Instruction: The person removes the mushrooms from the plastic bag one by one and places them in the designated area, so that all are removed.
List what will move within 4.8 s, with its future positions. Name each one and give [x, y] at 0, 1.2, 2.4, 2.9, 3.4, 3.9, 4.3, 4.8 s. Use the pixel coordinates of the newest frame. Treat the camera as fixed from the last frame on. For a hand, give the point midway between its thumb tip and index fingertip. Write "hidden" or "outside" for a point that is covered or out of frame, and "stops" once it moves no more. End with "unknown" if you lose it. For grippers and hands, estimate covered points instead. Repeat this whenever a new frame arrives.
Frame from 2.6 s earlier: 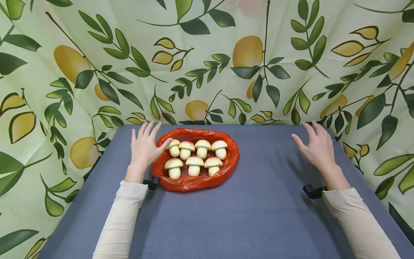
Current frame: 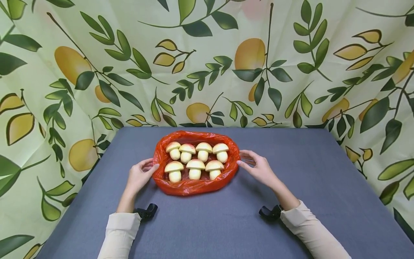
cream mushroom with reddish cap: [215, 168] [215, 168] [213, 168] [214, 168] [215, 166] [216, 164] [218, 160] [223, 155]
right hand: [241, 158] [220, 161] [214, 167] [214, 166] [216, 163] [216, 160] [218, 156] [224, 151]

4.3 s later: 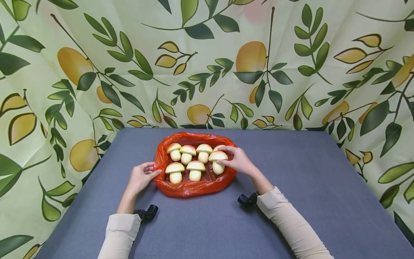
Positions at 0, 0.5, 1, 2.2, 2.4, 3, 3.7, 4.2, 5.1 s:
cream mushroom with reddish cap: [219, 161] [223, 156] [231, 154] [244, 150] [245, 149] [249, 149] stops
right hand: [219, 157] [224, 152] [232, 150] [247, 145] [248, 144] [253, 144] [255, 144] stops

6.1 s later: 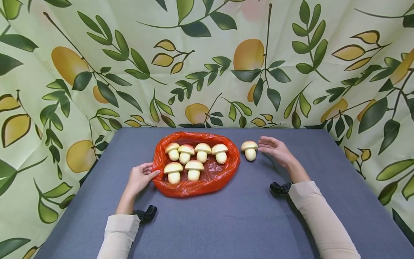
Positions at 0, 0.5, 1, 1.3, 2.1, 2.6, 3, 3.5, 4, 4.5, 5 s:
right hand: [263, 144] [261, 141] [250, 146] [243, 153] [222, 159] [211, 160] [202, 161] [197, 165] [193, 167] [194, 167] [196, 165]

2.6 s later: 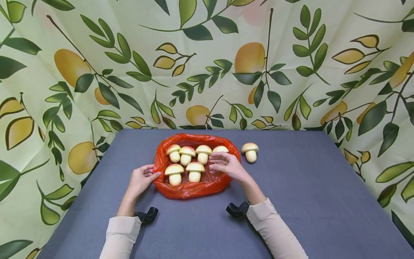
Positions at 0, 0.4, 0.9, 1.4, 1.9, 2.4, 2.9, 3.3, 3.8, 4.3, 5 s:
cream mushroom with reddish cap: [195, 170] [195, 170] [193, 171] [193, 172] [193, 172] [196, 170] [199, 169] [203, 168] [209, 168] [219, 168] [229, 167]
right hand: [212, 162] [203, 163] [198, 167] [194, 169] [195, 169] [197, 167] [201, 165] [205, 163] [212, 163] [221, 163] [233, 164]

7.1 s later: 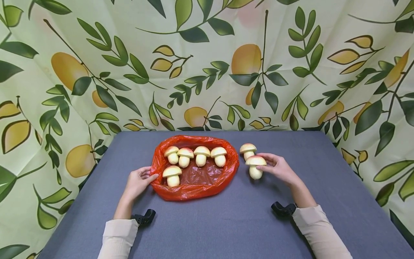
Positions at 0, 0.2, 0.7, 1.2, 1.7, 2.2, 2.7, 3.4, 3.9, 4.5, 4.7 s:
cream mushroom with reddish cap: [256, 166] [257, 165] [262, 164] [264, 162] [266, 161] [267, 158] [266, 155] [265, 151] stops
right hand: [260, 162] [262, 161] [266, 160] [269, 158] [271, 156] [272, 153] [271, 150] [269, 147] [270, 146] [274, 148] [276, 149]

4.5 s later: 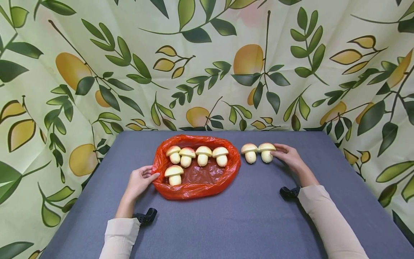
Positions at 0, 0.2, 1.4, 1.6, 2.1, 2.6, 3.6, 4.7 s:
right hand: [276, 148] [278, 149] [276, 155] [273, 158] [259, 166] [247, 170] [221, 170] [198, 170]

